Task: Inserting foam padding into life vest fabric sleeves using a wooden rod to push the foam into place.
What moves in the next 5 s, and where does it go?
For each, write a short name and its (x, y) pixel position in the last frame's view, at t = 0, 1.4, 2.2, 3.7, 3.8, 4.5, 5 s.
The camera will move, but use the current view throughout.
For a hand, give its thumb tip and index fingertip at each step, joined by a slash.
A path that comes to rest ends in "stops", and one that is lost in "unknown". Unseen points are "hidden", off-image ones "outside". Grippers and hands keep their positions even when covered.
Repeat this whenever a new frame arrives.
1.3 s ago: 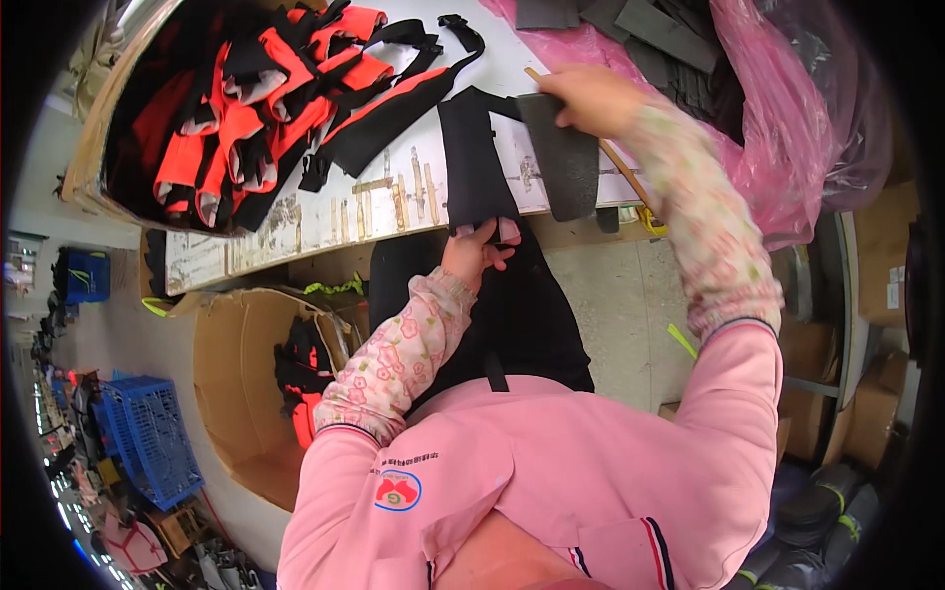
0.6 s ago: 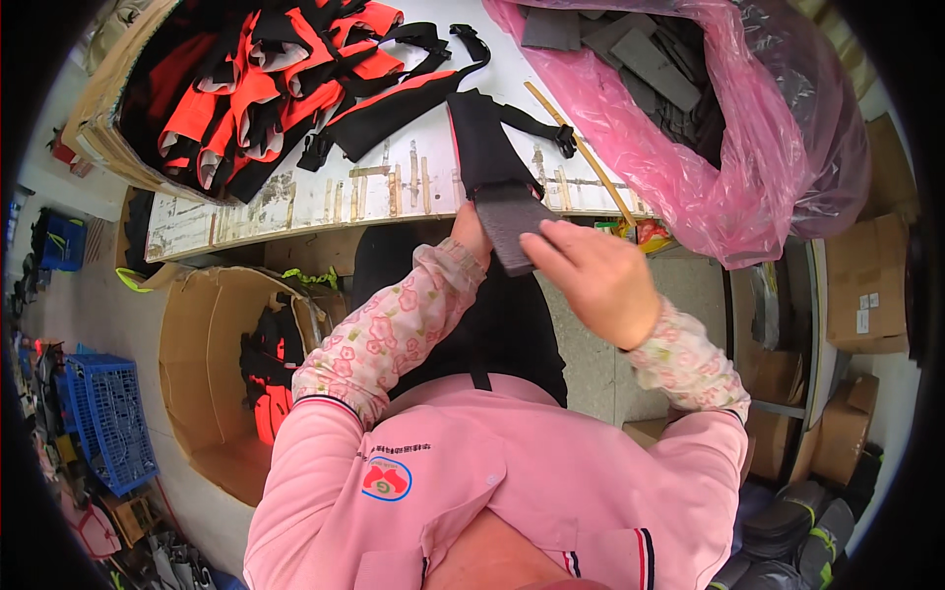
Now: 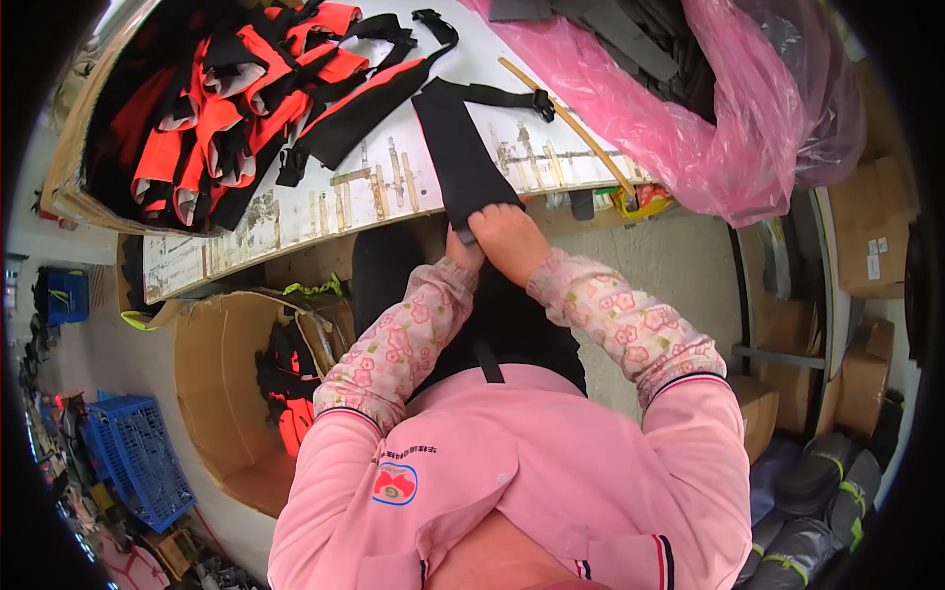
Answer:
black and orange fabric sleeve with buckle strap: (464, 159) (507, 137) (456, 154) (438, 197) (441, 200) (485, 164) (474, 183)
left hand: (488, 220)/(488, 205) (526, 210)/(529, 225) (464, 216)/(468, 216) (457, 242)/(470, 265) (459, 241)/(470, 262) (463, 204)/(492, 215) (447, 145)/(461, 135)
right hand: (483, 233)/(483, 228) (514, 224)/(513, 236) (467, 233)/(454, 197) (391, 172)/(412, 118) (394, 168)/(415, 116) (539, 206)/(534, 201) (575, 205)/(570, 198)

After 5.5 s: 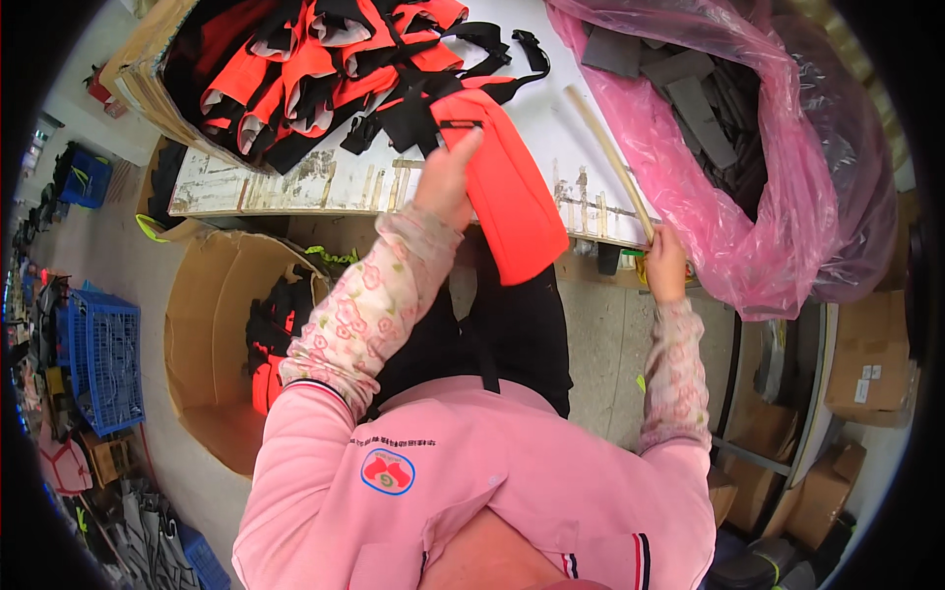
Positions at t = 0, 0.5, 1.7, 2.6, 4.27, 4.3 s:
black and orange fabric sleeve with buckle strap: (502, 184) (488, 171) (474, 194) hidden hidden hidden
wooden rod: (613, 162) (545, 279) (550, 290) (610, 149) stops
black and orange fabric sleeve with buckle strap: (416, 115) (416, 115) (416, 115) (453, 104) (512, 197) (511, 197)
left hand: (476, 135)/(490, 131) (450, 118)/(465, 116) (446, 182)/(445, 164) (428, 116)/(417, 91) (500, 246)/(493, 211) (500, 247)/(493, 208)
right hand: (652, 239)/(653, 233) (602, 353)/(591, 353) (568, 310)/(558, 307) (604, 186)/(609, 170) (517, 179)/(530, 148) (516, 179)/(530, 149)

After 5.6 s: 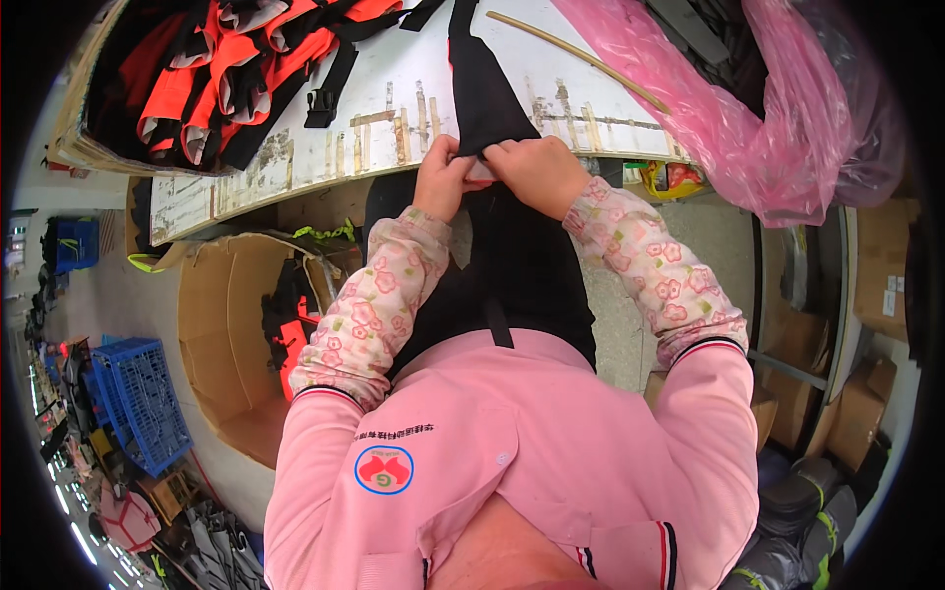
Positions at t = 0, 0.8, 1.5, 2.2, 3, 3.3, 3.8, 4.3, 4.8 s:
wooden rod: (582, 55) (582, 55) (582, 55) (582, 55) (582, 55) (579, 53) (563, 79) (546, 251) (503, 195)
black and orange fabric sleeve with buckle strap: (486, 100) (488, 108) (497, 109) (488, 111) (473, 113) (481, 114) (480, 116) (469, 119) (488, 119)
left hand: (472, 153)/(469, 153) (485, 153)/(510, 168) (477, 154)/(500, 160) (487, 160)/(493, 156) (482, 169)/(496, 162) (488, 165)/(498, 159) (484, 163)/(495, 158) (482, 166)/(492, 162) (490, 164)/(499, 160)
right hand: (500, 172)/(503, 161) (511, 185)/(517, 182) (506, 194)/(509, 193) (504, 125)/(492, 98) (473, 135)/(459, 99) (640, 90)/(637, 82) (621, 130)/(619, 137) (597, 338)/(591, 355) (507, 227)/(496, 241)

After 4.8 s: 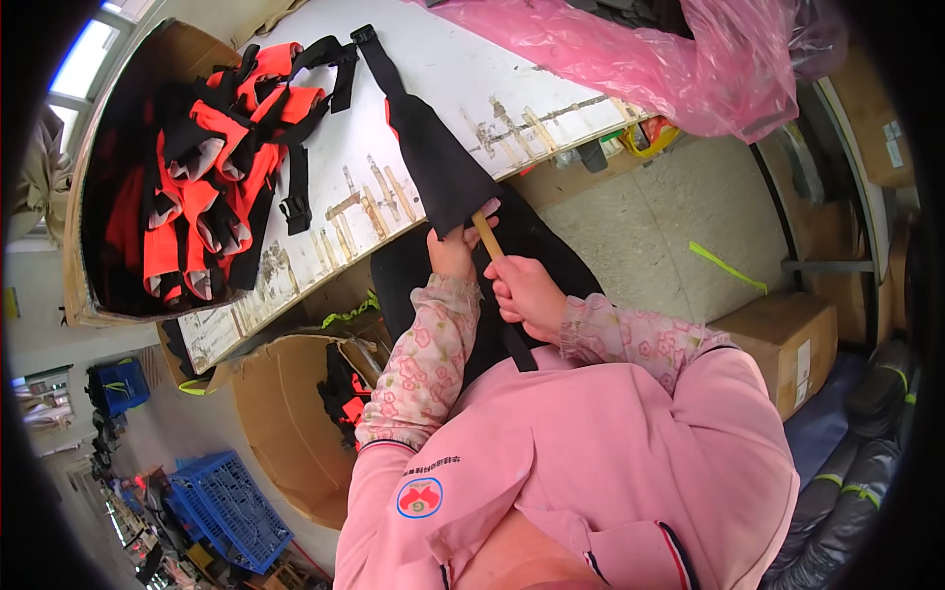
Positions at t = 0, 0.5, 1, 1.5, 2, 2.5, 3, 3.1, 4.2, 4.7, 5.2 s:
wooden rod: (483, 229) (484, 216) (507, 243) (478, 239) (475, 243) (560, 176) (518, 62) stops
black and orange fabric sleeve with buckle strap: (440, 165) (431, 166) (436, 170) (432, 179) (431, 178) (401, 174) (406, 178) (408, 177) (407, 176) (411, 164) (419, 158)
gray foam pad: outside outside outside outside outside outside outside outside (522, 83) (497, 193) (448, 285)
left hand: (460, 206)/(468, 197) (460, 212)/(467, 201) (463, 216)/(476, 217) (473, 226)/(484, 223) (463, 222)/(474, 216) (441, 212)/(449, 203) (444, 224)/(446, 212) (444, 226)/(444, 213) (443, 220)/(448, 211) (444, 204)/(451, 192) (444, 199)/(458, 183)
right hand: (497, 258)/(491, 275) (495, 240)/(493, 258) (562, 295)/(571, 314) (489, 252)/(494, 273) (488, 263)/(491, 283) (646, 220)/(635, 227) (615, 8)/(616, 3) (615, 3)/(615, 0) (480, 140)/(488, 89) (638, 176)/(589, 161) (532, 270)/(491, 259)

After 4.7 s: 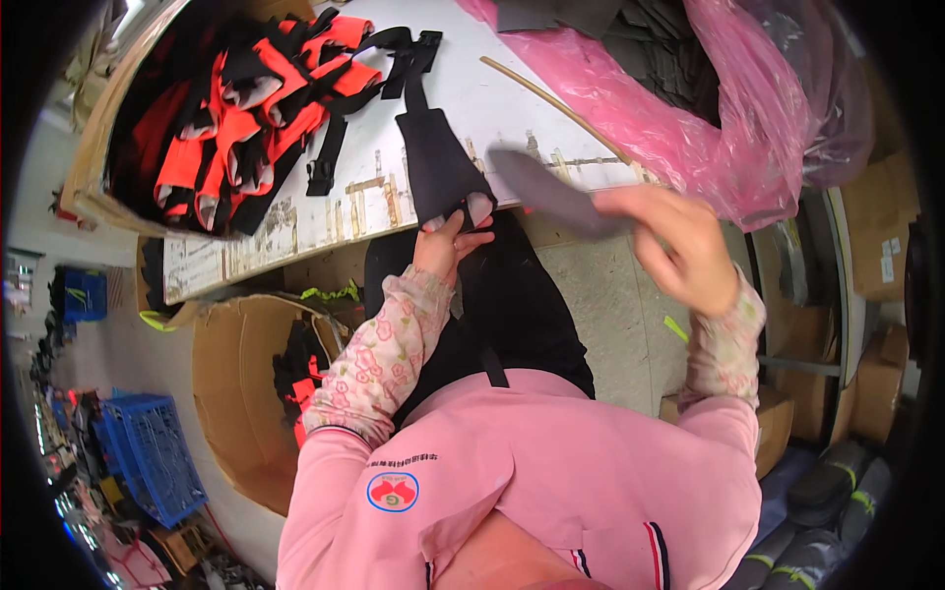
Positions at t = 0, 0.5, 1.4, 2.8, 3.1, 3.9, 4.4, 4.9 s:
black and orange fabric sleeve with buckle strap: (442, 168) (451, 165) (460, 181) (441, 175) (448, 173) (443, 176) (447, 205) (459, 187)
gray foam pad: (549, 193) (471, 269) hidden hidden hidden hidden hidden hidden
left hand: (460, 213)/(469, 205) (462, 208)/(478, 198) (482, 242)/(488, 229) (467, 233)/(482, 232) (464, 242)/(470, 230) (444, 239)/(461, 240) (457, 244)/(471, 258) (468, 260)/(480, 261)
right hand: (644, 225)/(609, 201) (533, 284)/(503, 264) (481, 248)/(486, 251) (475, 228)/(459, 196) (464, 250)/(455, 230) (424, 243)/(434, 180) (410, 158)/(437, 115) (471, 265)/(463, 242)

